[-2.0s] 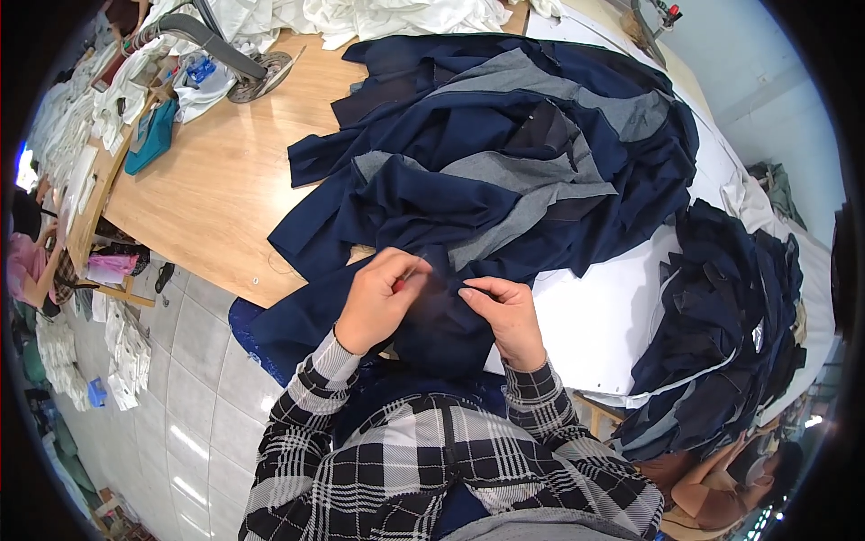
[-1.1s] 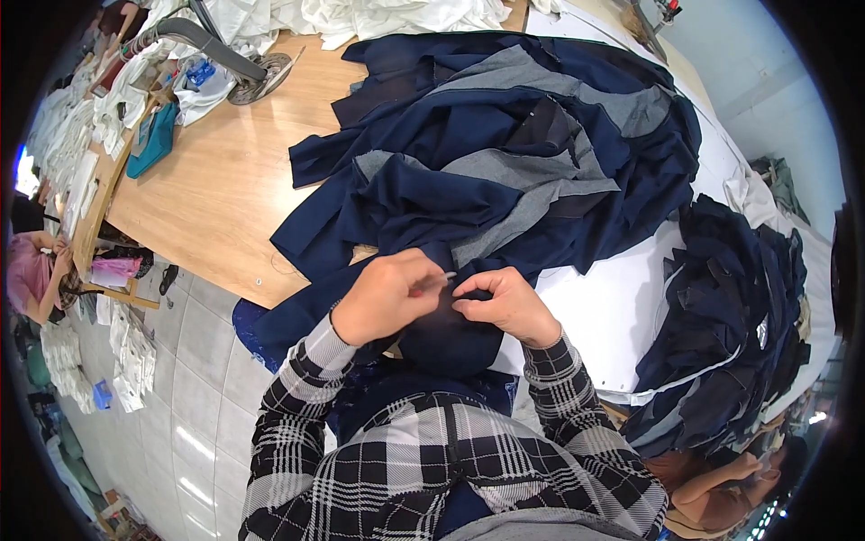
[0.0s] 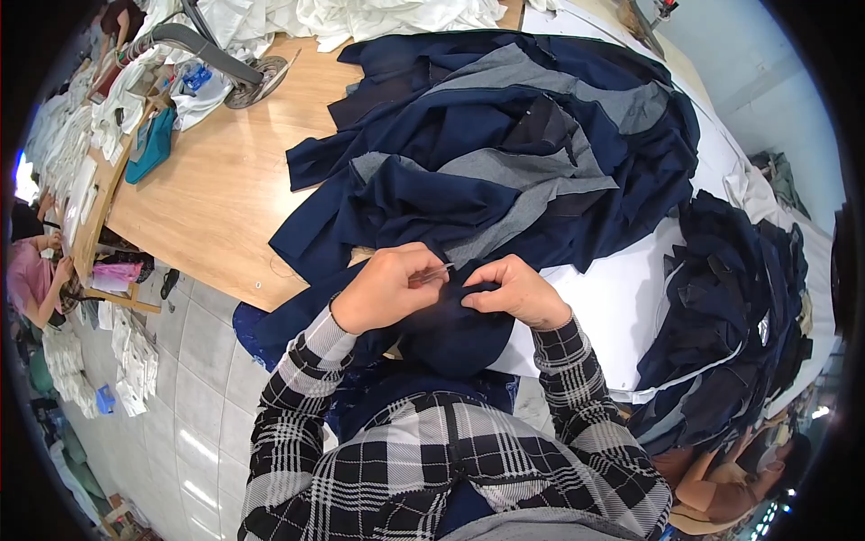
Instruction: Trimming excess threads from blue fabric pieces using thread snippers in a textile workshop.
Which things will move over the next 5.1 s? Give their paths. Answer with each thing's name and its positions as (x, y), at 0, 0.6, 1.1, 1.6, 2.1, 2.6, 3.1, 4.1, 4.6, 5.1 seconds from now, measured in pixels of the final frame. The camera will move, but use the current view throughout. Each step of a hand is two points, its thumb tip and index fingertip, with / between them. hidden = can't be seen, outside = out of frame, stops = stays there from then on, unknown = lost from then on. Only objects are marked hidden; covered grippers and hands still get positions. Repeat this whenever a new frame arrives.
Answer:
metal thread snippers: (428, 275) (439, 276) (432, 281) (428, 259) (424, 256) (431, 269) (431, 268) hidden hidden hidden
navy garment with gray lining: (439, 243) (442, 241) (444, 242) (446, 240) (439, 237) (438, 236) (437, 236) (420, 255) (429, 245) (577, 138)
left hand: (439, 293)/(440, 278) (450, 290)/(452, 277) (448, 285)/(447, 265) (450, 265)/(450, 274) (443, 262)/(440, 260) (437, 287)/(420, 260) (436, 285)/(418, 260) (300, 360)/(282, 340) (252, 290)/(229, 259) (418, 270)/(405, 205)
right hand: (466, 303)/(460, 298) (474, 303)/(467, 297) (473, 292)/(465, 286) (470, 282)/(472, 271) (461, 291)/(448, 276) (455, 279)/(445, 248) (452, 282)/(442, 243) (453, 310)/(448, 262) (556, 210)/(550, 198) (738, 73)/(746, 52)

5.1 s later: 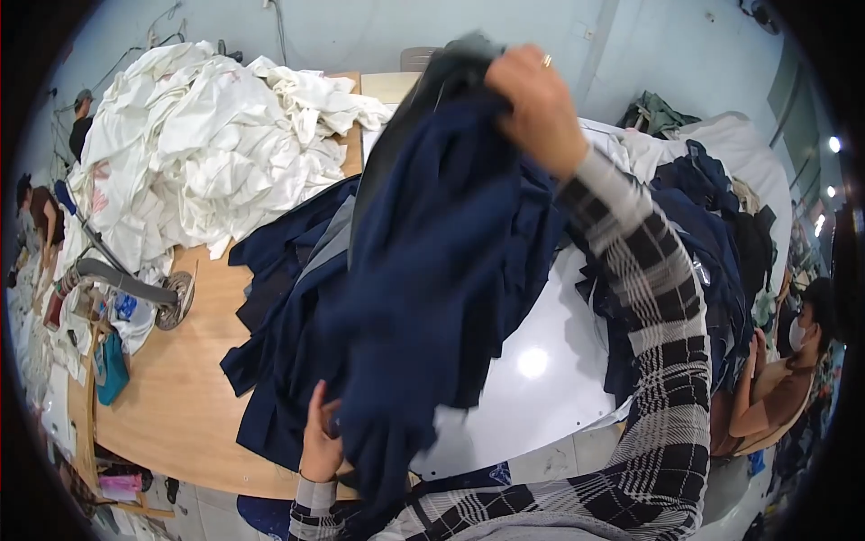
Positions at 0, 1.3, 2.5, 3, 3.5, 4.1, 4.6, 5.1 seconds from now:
metal thread snippers: hidden (316, 433) (324, 430) (310, 438) (308, 455) (193, 445) (275, 425) (256, 429)
navy garment with gray lining: (419, 270) (396, 343) stops
navy garment with dark facing: (703, 230) (696, 262) (560, 333) (551, 380) (365, 401) (348, 406) (336, 420) (325, 421)
left hand: (357, 428)/(324, 382) (326, 427)/(313, 409) (345, 423)/(329, 402) (329, 428)/(321, 409) (330, 447)/(295, 425) (213, 434)/(191, 421) (286, 407)/(272, 392) (153, 287)/(151, 289)
right hand: (518, 108)/(508, 84) (722, 275)/(727, 271) (564, 366)/(548, 299) (443, 407)/(422, 378) (367, 296)/(370, 284) (494, 388)/(494, 382) (419, 488)/(410, 480) (518, 427)/(500, 401)

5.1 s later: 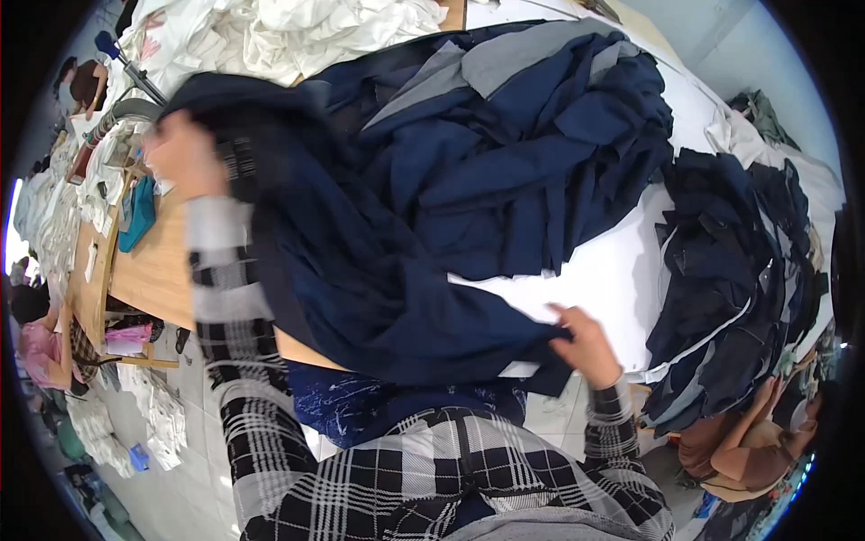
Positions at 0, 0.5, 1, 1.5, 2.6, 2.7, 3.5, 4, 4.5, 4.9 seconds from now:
metal thread snippers: (273, 279) (254, 282) (239, 285) (400, 290) (298, 333) (306, 336) (338, 328) (359, 323) (366, 319) (354, 320)
navy garment with dark facing: (358, 277) (364, 317) (361, 315) (338, 306) (350, 315) (356, 316) (351, 309) (336, 309) (338, 310) (332, 301)
left hand: (185, 114)/(183, 118) (206, 296)/(204, 304) (255, 288)/(243, 294) (423, 298)/(422, 269) (325, 327)/(320, 313) (330, 327)/(326, 314) (398, 336)/(400, 327) (387, 326)/(393, 326) (389, 321)/(398, 326) (377, 322)/(368, 300)
right hand: (557, 342)/(550, 306) (655, 295)/(655, 279) (456, 350)/(437, 342) (459, 353)/(441, 346) (442, 372)/(437, 362) (456, 332)/(453, 316) (450, 371)/(450, 357) (421, 324)/(416, 324) (434, 329)/(426, 323) (443, 322)/(434, 316)

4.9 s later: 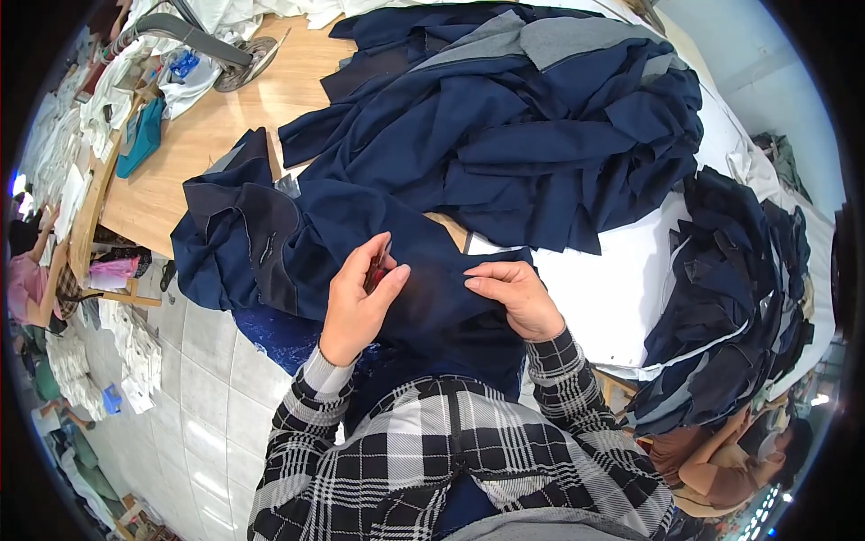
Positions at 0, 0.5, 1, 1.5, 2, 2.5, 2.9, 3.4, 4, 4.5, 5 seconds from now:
metal thread snippers: (378, 266) (415, 291) (414, 275) (420, 273) (441, 298) (442, 300) (436, 301) (438, 282) (442, 312) (455, 310) (424, 258)
navy garment with dark facing: (354, 243) (365, 250) (364, 245) (362, 246) (363, 250) (364, 253) (363, 253) (363, 248) (375, 258) (375, 255) (371, 252)
left hand: (405, 272)/(396, 247) (451, 304)/(454, 292) (445, 282)/(442, 287) (434, 299)/(430, 254) (446, 317)/(429, 291) (445, 319)/(426, 295) (440, 317)/(425, 295) (458, 303)/(460, 292) (465, 321)/(466, 306) (475, 322)/(460, 290) (457, 272)/(459, 270)
right hand: (473, 282)/(463, 275) (468, 307)/(460, 299) (473, 303)/(467, 290) (471, 300)/(455, 275) (467, 304)/(449, 276) (468, 307)/(449, 279) (472, 309)/(452, 274) (500, 293)/(505, 230) (499, 288)/(493, 284) (497, 289)/(498, 285) (507, 288)/(503, 278)

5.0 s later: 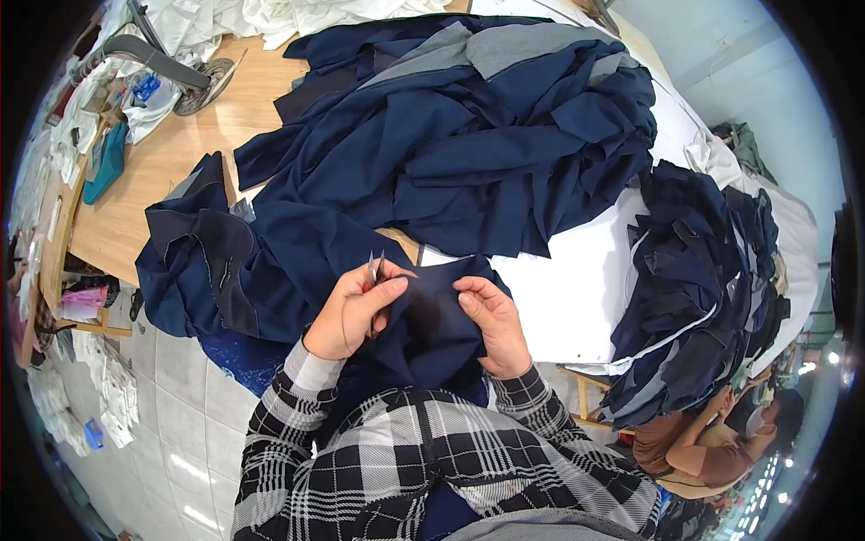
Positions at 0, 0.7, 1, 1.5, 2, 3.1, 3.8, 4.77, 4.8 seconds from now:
metal thread snippers: (374, 273) (396, 272) (369, 259) (437, 311) (437, 311) (438, 314) (435, 295) (457, 355) (457, 355)
navy garment with dark facing: (324, 270) (324, 274) (310, 265) (331, 275) (333, 277) (334, 277) (339, 272) (351, 276) (351, 276)
left hand: (407, 284)/(409, 283) (425, 284)/(425, 285) (392, 278)/(379, 243) (446, 328)/(430, 299) (449, 328)/(432, 300) (450, 327)/(434, 305) (464, 321)/(468, 303) (446, 342)/(476, 322) (446, 342)/(476, 322)
right hand: (460, 297)/(456, 287) (451, 319)/(444, 314) (461, 304)/(453, 298) (461, 305)/(456, 296) (459, 308)/(455, 298) (459, 309)/(456, 299) (487, 316)/(486, 310) (485, 302)/(475, 291) (485, 302)/(476, 291)

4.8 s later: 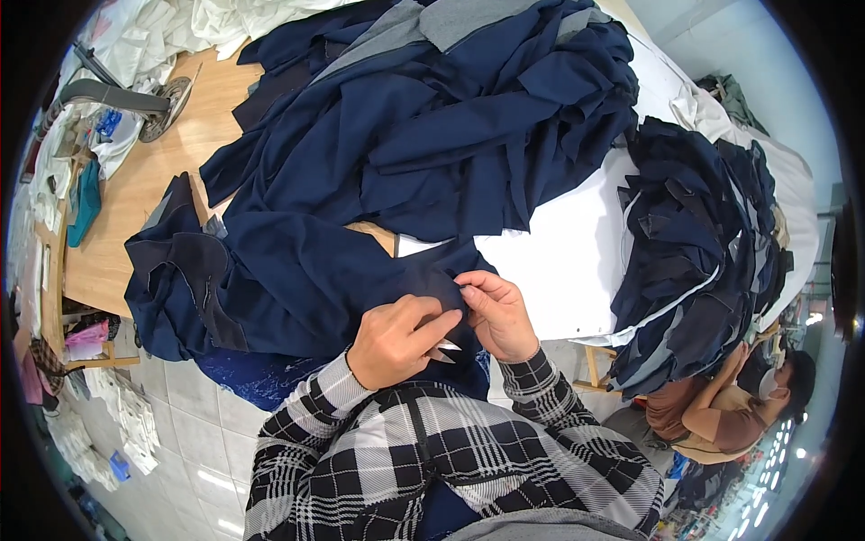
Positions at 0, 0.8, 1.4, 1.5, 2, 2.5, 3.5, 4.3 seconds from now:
metal thread snippers: (441, 350) (444, 340) (395, 294) (388, 269) (377, 307) (382, 293) (406, 308) (221, 288)
left hand: (429, 336)/(456, 314) (434, 335)/(452, 302) (427, 291)/(427, 293) (420, 280)/(422, 287) (410, 312)/(409, 298) (397, 308)/(393, 273) (413, 322)/(395, 298) (259, 269)/(249, 248)
right hand: (466, 290)/(454, 279) (472, 290)/(452, 284) (447, 305)/(435, 299) (448, 303)/(437, 297) (435, 298)/(424, 277) (430, 303)/(426, 293) (427, 310)/(428, 303) (528, 282)/(526, 276)

